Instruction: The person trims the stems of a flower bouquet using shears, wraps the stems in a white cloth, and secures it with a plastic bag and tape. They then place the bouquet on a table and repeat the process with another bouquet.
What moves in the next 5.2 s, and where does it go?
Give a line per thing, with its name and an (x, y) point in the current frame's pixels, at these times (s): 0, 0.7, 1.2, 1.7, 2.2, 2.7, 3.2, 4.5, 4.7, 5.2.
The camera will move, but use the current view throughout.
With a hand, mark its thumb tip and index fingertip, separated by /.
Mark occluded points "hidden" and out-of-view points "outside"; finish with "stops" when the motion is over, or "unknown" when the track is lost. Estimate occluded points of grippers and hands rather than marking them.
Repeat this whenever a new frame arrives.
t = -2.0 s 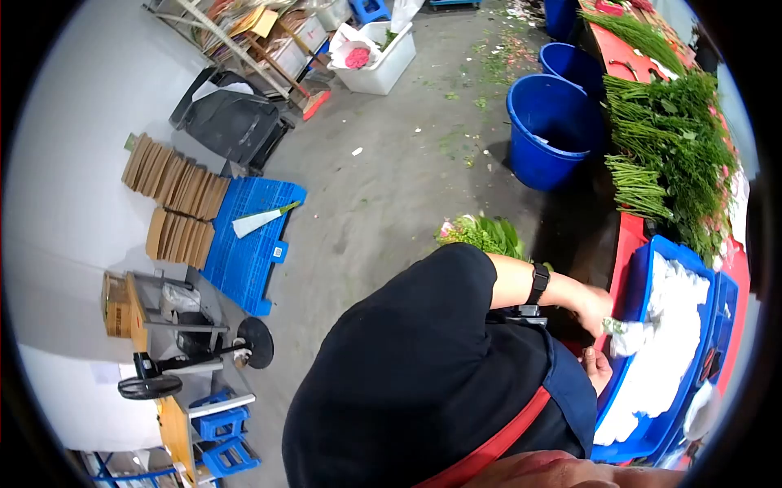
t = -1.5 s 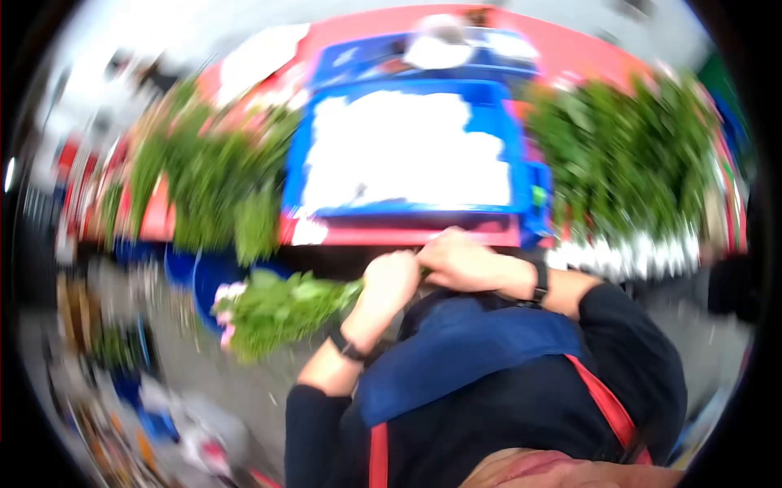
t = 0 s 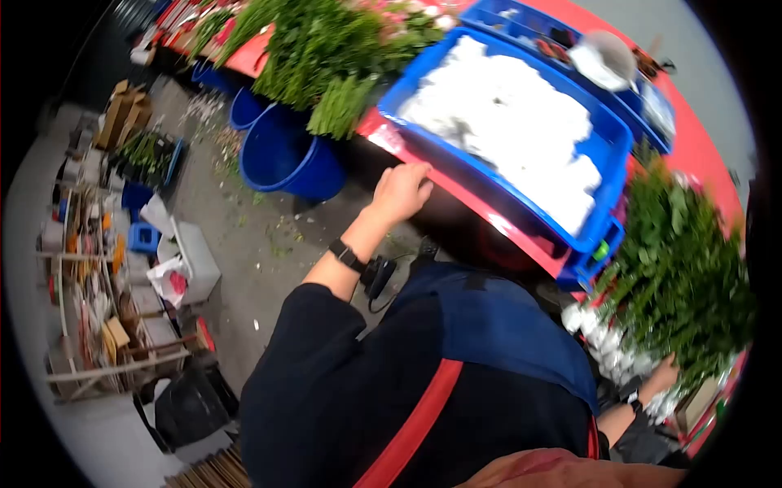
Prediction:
rose and greenery bouquet: hidden (310, 27) (272, 28) (292, 94) (331, 155) (343, 187) (322, 183) (387, 175) (410, 176) (438, 188)
left hand: (429, 185)/(428, 169) (312, 55)/(303, 50) (291, 42)/(292, 45) (338, 155)/(328, 146) (417, 199)/(416, 182) (416, 164)/(413, 146) (401, 162)/(391, 157) (433, 161)/(418, 166) (455, 161)/(443, 164) (493, 171)/(481, 172)
right hand: (674, 352)/(677, 364) (597, 220)/(610, 203) (434, 123)/(439, 102) (399, 161)/(402, 164) (435, 174)/(428, 157) (416, 158)/(417, 158) (416, 167)/(425, 170) (491, 196)/(486, 182) (500, 211)/(496, 199) (570, 209)/(573, 210)

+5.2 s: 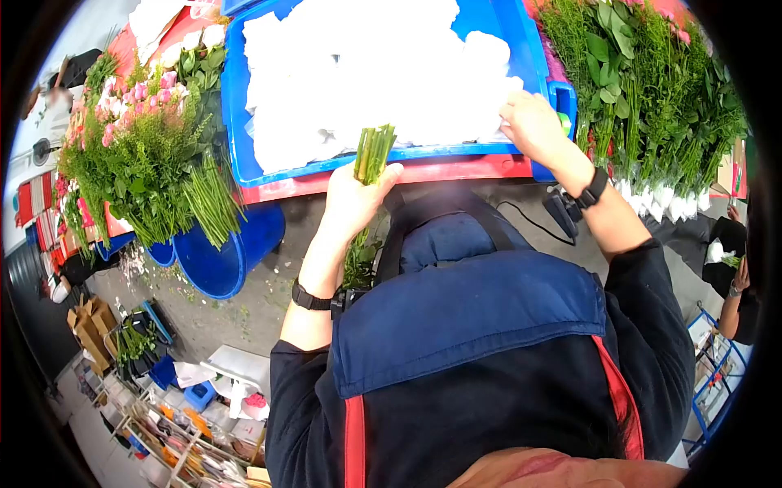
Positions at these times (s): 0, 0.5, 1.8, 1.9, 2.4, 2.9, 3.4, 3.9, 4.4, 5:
rose and greenery bouquet: (362, 244) (383, 227) (359, 227) (355, 228) (353, 237) (350, 237) (300, 236) (324, 225) (345, 227) (319, 238)
white cloth: (511, 100) (509, 100) (439, 97) (431, 94) (366, 124) (353, 134) (295, 125) (343, 123) (375, 123) (336, 131)
left hand: (398, 170)/(386, 180) (433, 147)/(426, 147) (403, 138)/(390, 150) (397, 144)/(382, 159) (352, 140)/(379, 152) (346, 151)/(367, 155) (286, 139)/(297, 137) (330, 140)/(342, 146) (363, 141)/(373, 145) (321, 150)/(333, 146)
right hand: (506, 120)/(510, 119) (525, 85)/(513, 75) (448, 93)/(435, 86) (439, 97)/(429, 72) (361, 142)/(350, 117) (339, 145)/(330, 151) (385, 96)/(397, 84) (414, 102)/(417, 106) (379, 130)/(381, 124) (396, 118)/(410, 113)

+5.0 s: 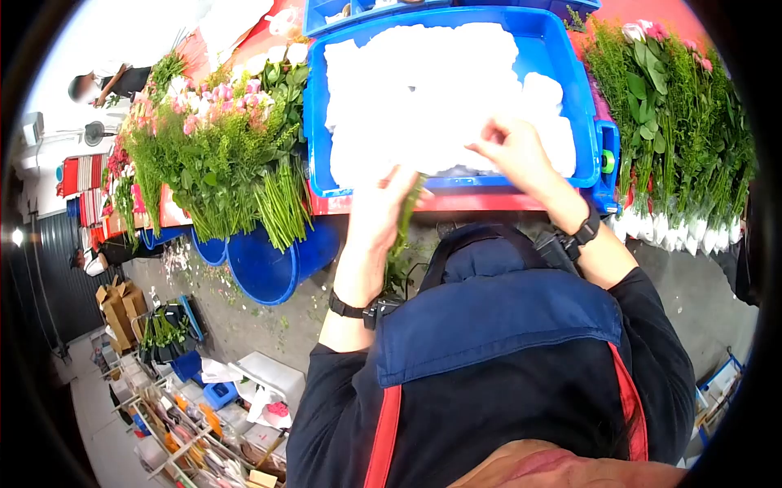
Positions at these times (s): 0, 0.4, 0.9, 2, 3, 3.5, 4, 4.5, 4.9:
rose and greenery bouquet: (400, 242) (351, 266) (370, 256) (498, 278) (577, 280) (524, 295) (542, 301) (544, 312) (538, 318)
white cloth: (424, 151) (416, 157) (371, 153) (577, 200) (639, 246) (617, 236) (588, 225) (593, 238) (589, 246)
clear plastic bag: hidden (428, 164) (387, 176) (572, 206) (636, 249) (615, 242) (588, 233) (592, 248) (589, 255)
left hand: (411, 166)/(419, 165) (420, 184)/(419, 193) (368, 158)/(381, 156) (568, 239)/(557, 236) (626, 273)/(616, 265) (571, 254)/(566, 245) (578, 269)/(566, 273) (577, 289)/(566, 292) (572, 295)/(559, 303)
right hand: (472, 146)/(483, 143) (452, 140)/(447, 145) (375, 245)/(378, 236) (593, 232)/(594, 227) (621, 247)/(626, 236) (610, 252)/(603, 263) (578, 262)/(576, 260) (575, 259)/(581, 228) (582, 263)/(581, 235)

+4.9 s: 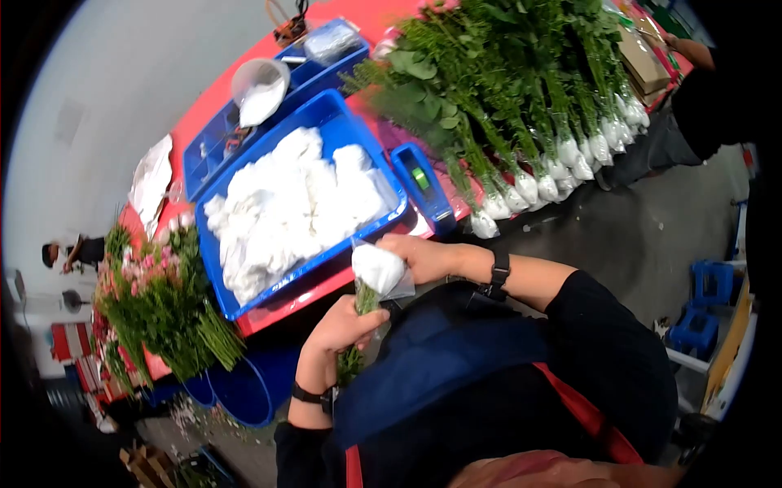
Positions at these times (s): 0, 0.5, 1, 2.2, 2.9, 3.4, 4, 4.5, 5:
rose and greenery bouquet: (354, 348) (350, 354) (349, 321) (559, 46) hidden hidden hidden hidden hidden
pink rose and greenery bouquet: hidden hidden hidden hidden (163, 324) (147, 323) (165, 376) (258, 354) (297, 313)
white cloth: (378, 267) (377, 268) (361, 253) hidden hidden hidden hidden hidden hidden
clear plastic bag: (382, 274) (380, 277) (360, 260) hidden hidden hidden hidden hidden hidden
left hand: (386, 315)/(373, 328) (386, 322)/(371, 332) (370, 298)/(367, 306) (364, 268)/(354, 250) (180, 344)/(170, 340) (161, 337)/(153, 335) (159, 377)/(159, 359) (318, 322)/(307, 305) (310, 254)/(310, 269)
right hand: (387, 284)/(366, 263) (385, 282)/(375, 279) (383, 286)/(379, 290) (579, 113)/(591, 92) (393, 141)/(385, 114) (294, 224)/(277, 206) (246, 341)/(243, 333) (307, 312)/(304, 305) (355, 168)/(348, 168)

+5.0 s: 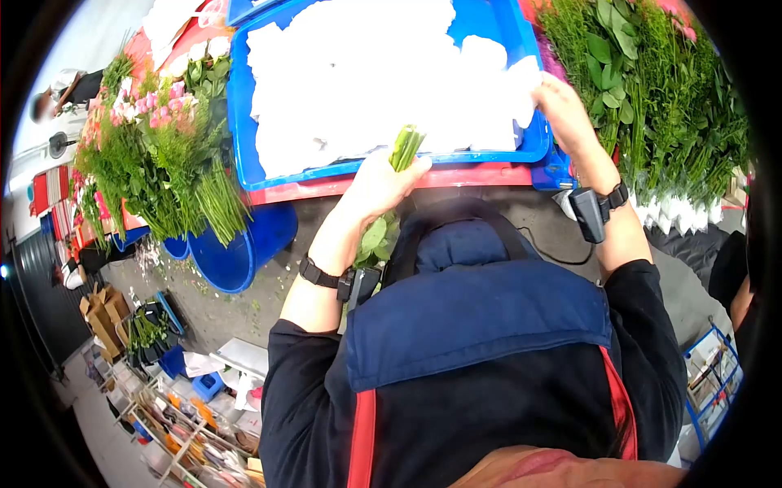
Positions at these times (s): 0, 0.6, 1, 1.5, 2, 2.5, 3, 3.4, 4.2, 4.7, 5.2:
pink rose and greenery bouquet: (379, 234) (378, 232) (368, 244) (368, 244) (364, 239) (241, 284) (275, 266) (297, 249) (279, 257) (292, 252) (287, 261)
white cloth: (522, 91) (454, 135) (395, 130) (386, 143) (371, 144) (266, 158) (269, 174) (300, 152) (260, 164) (267, 169) (293, 146)
clear plastic bag: hidden hidden hidden hidden hidden hidden (316, 155) (336, 167) (280, 176) (277, 181) (289, 169)
left hand: (428, 163)/(416, 181) (424, 153)/(420, 164) (413, 169)/(409, 174) (369, 153)/(397, 166) (366, 163)/(382, 170) (275, 173)/(267, 170) (257, 191)/(273, 191) (286, 174)/(295, 175) (259, 178)/(267, 173) (257, 178)/(273, 168) (300, 200)/(298, 177)
right hand: (526, 88)/(513, 79) (446, 130)/(439, 131) (406, 150)/(399, 133) (375, 163)/(364, 142) (353, 164)/(343, 167) (305, 138)/(300, 119) (324, 144)/(330, 141) (328, 151)/(337, 151) (298, 191)/(304, 177) (282, 230)/(284, 216) (293, 183)/(313, 183)

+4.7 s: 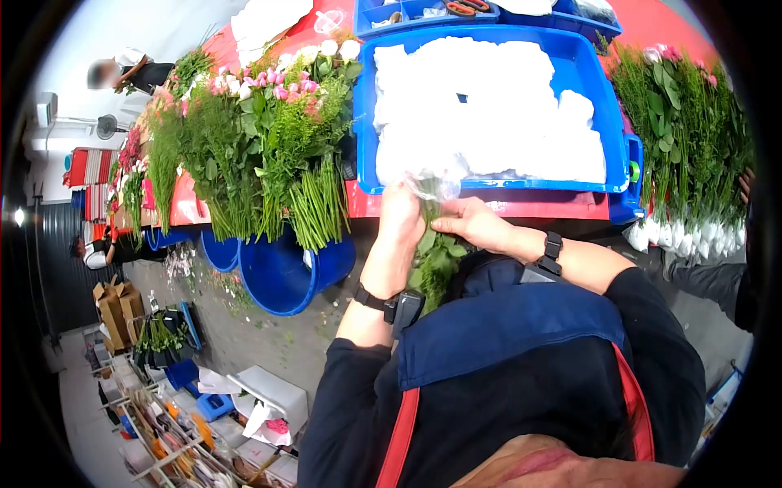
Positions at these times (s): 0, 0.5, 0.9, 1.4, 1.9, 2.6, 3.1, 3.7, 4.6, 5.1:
pink rose and greenery bouquet: (436, 250) (433, 257) (508, 258) (557, 265) (628, 289) (589, 283) (612, 317) (635, 230) (723, 158) hidden
white cloth: (428, 162) (467, 144) (545, 159) (622, 217) (678, 251) (635, 240) (656, 264) hidden hidden hidden
clear plastic bag: (435, 176) (468, 161) (538, 171) (618, 220) (675, 253) (635, 240) (653, 267) hidden hidden hidden
left hand: (417, 168)/(432, 163) (465, 195)/(462, 175) (543, 203)/(532, 177) (609, 240)/(597, 237) (662, 279)/(649, 280) (616, 256)/(607, 252) (645, 290)/(632, 290) (662, 271)/(658, 272) (499, 246)/(491, 227) (264, 200)/(259, 189)
right hand: (433, 225)/(428, 215) (493, 166)/(488, 178) (540, 204)/(542, 202) (640, 210)/(641, 209) (654, 256)/(655, 242) (644, 267)/(643, 276) (640, 265)/(636, 257) (662, 284)/(662, 276) (721, 204)/(728, 202) (705, 165)/(717, 156)

